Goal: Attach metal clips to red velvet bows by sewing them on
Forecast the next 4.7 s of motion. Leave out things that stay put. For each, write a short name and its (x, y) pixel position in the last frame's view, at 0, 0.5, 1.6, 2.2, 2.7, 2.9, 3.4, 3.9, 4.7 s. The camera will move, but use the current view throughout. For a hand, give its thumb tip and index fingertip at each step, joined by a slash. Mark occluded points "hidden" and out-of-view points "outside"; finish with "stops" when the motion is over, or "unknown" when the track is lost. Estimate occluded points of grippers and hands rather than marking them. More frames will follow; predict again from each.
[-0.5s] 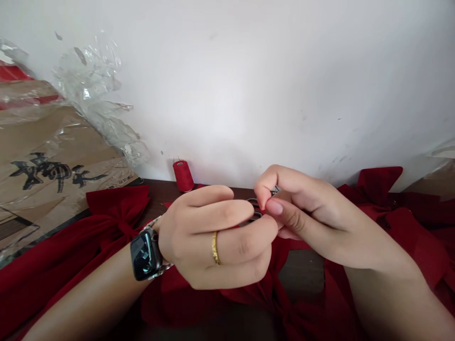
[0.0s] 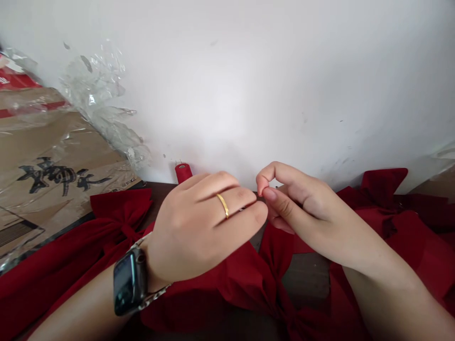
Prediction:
thin red sewing thread: (261, 198) (257, 187) (264, 189) (254, 187) (261, 180) (262, 182) (256, 186) (255, 190) (260, 194)
left hand: (257, 207)/(260, 213) (258, 184)/(252, 189) (255, 184)/(253, 173) (256, 188)/(248, 171) (253, 185)/(258, 179) (259, 191)/(261, 186) (254, 189)/(256, 193) (252, 190)/(253, 197) (250, 200)/(256, 204)
right hand: (262, 190)/(265, 202) (267, 190)/(264, 194) (273, 195)/(254, 190) (267, 190)/(262, 197) (268, 182)/(270, 189) (266, 182)/(268, 189) (261, 184)/(257, 186) (264, 195)/(252, 173) (263, 200)/(273, 204)

